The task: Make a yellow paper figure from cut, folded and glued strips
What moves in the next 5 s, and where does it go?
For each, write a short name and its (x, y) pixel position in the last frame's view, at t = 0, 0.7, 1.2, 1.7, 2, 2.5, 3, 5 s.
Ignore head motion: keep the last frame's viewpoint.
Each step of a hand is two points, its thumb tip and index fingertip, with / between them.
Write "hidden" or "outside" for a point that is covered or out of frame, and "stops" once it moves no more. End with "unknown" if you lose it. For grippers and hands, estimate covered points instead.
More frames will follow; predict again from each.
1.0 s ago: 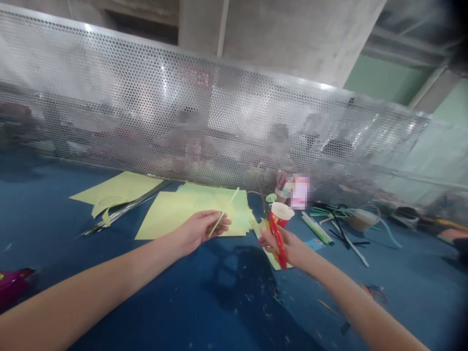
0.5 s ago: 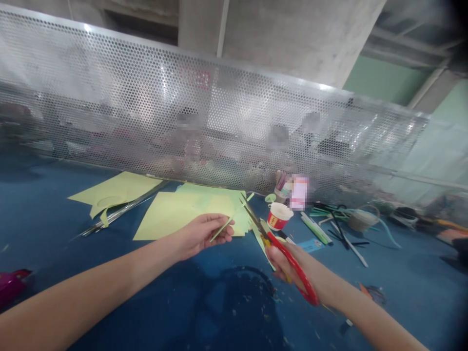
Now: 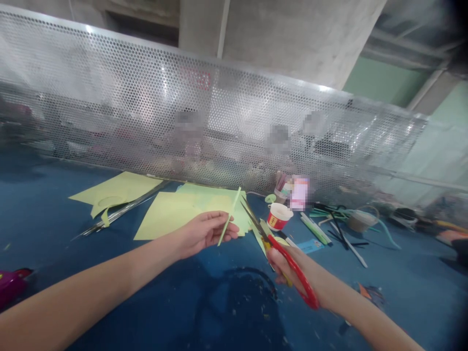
thin rolled paper stick: (230, 216) (239, 225) (240, 230) (239, 229) (238, 228) (231, 220) (220, 229) (251, 266)
red and yellow scissors: (269, 241) (273, 245) (271, 247) (271, 247) (268, 243) (259, 232) (257, 230) (242, 218)
left hand: (230, 217)/(232, 221) (235, 228)/(236, 236) (238, 231)/(238, 242) (238, 231)/(238, 241) (236, 230)/(237, 238) (228, 222)/(230, 229) (227, 222)/(229, 230) (257, 263)/(262, 261)
right hand: (268, 252)/(269, 267) (272, 260)/(271, 266) (272, 262)/(270, 269) (273, 261)/(275, 272) (266, 255)/(278, 274) (259, 241)/(272, 260) (252, 236)/(262, 255) unknown

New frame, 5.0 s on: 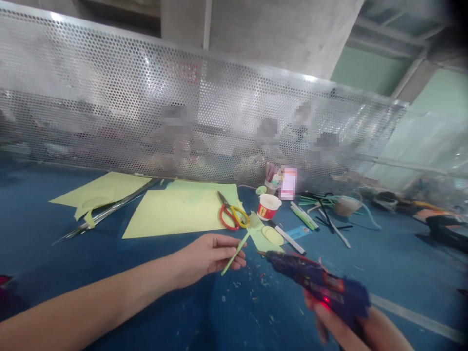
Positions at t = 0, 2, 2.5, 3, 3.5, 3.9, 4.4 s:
thin rolled paper stick: (235, 254) (235, 256) (244, 248) (255, 252) (283, 224) (295, 217) (294, 219)
dark blue glue gun: hidden (360, 264) (361, 280) (345, 275) stops
left hand: (240, 250)/(246, 249) (240, 252)/(240, 249) (243, 250)/(241, 246) (246, 261)/(240, 253) (254, 243)/(253, 244) (279, 238)/(275, 227) (268, 232)/(271, 231)

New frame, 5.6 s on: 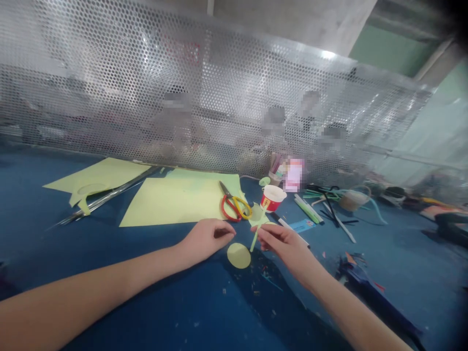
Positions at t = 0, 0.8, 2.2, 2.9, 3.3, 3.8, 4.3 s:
thin rolled paper stick: (257, 232) (246, 238) (238, 221) stops
dark blue glue gun: (368, 289) (368, 289) hidden (266, 252) stops
left hand: (234, 236)/(237, 237) (235, 265)/(239, 245) (241, 237)/(237, 242) (236, 240)/(234, 241) stops
right hand: (258, 230)/(251, 231) (248, 239)/(241, 242) unknown

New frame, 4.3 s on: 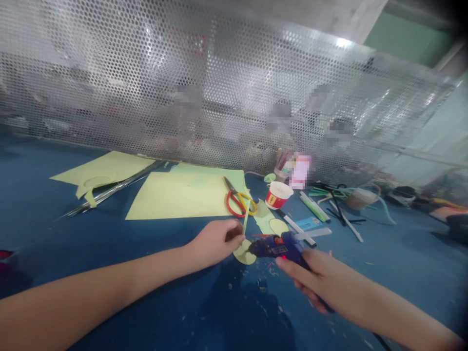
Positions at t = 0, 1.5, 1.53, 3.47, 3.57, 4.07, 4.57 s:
thin rolled paper stick: (246, 220) (256, 225) (256, 226) (261, 235) (264, 240) (276, 233) (316, 208)
dark blue glue gun: (282, 248) (313, 245) (314, 245) (369, 270) (371, 270) (389, 269) (389, 269)
yellow paper circle: (245, 253) (245, 253) (245, 253) (249, 254) (250, 257) (269, 252) (305, 223)
left hand: (243, 237)/(241, 240) (253, 243)/(250, 243) (253, 243)/(250, 243) (256, 250)/(252, 249) (257, 253)/(254, 251) (246, 229)/(246, 236) (246, 230)/(245, 236)
right hand: (274, 258)/(294, 283) (305, 245)/(308, 269) (305, 245)/(308, 269) (350, 261)/(345, 254) (308, 257)/(303, 249) (272, 236)/(272, 241) (311, 216)/(309, 216)

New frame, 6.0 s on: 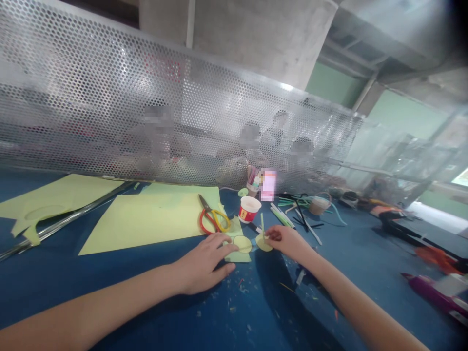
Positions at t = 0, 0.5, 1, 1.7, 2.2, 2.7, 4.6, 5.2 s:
red and yellow scissors: (211, 215) (211, 215) (211, 215) (211, 215) (211, 215) (211, 215) (217, 211) (221, 213)
large yellow paper sheet: (150, 220) (150, 220) (150, 220) (150, 220) (150, 220) (154, 219) (148, 214) (150, 239)
left hand: (233, 266)/(241, 251) (233, 269)/(240, 255) (233, 270)/(241, 256) (166, 205)/(166, 203) (116, 194)/(115, 189) (174, 207)/(167, 200) (165, 210)/(163, 218) (183, 245)/(186, 243)

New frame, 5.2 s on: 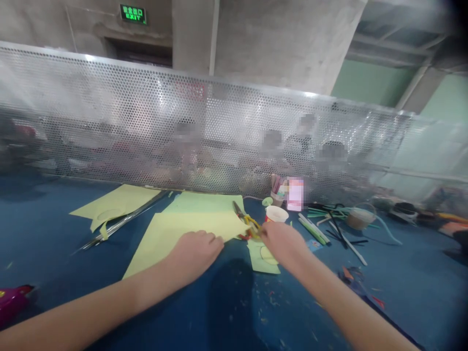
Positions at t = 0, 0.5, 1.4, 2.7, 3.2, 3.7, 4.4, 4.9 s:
thin rolled paper stick: (293, 239) (293, 239) (293, 239) (300, 241) (303, 241) (300, 236) stops
large yellow paper sheet: (187, 241) (201, 272) (204, 266) stops
white pen with black ends: (298, 254) (298, 254) (307, 249) (260, 229) stops
left hand: (216, 249)/(218, 247) (243, 329)/(228, 315) (305, 251)/(303, 248) (291, 256)/(296, 245) (291, 257)/(295, 247) (290, 257)/(296, 248) (292, 254)/(295, 252) (292, 254)/(296, 250)
right hand: (260, 233)/(265, 238) (279, 297)/(277, 297) (315, 267)/(300, 264) (304, 248)/(301, 252) (302, 249)/(302, 254) (300, 243)/(304, 254) (295, 246)/(300, 252) (297, 247)/(300, 250)

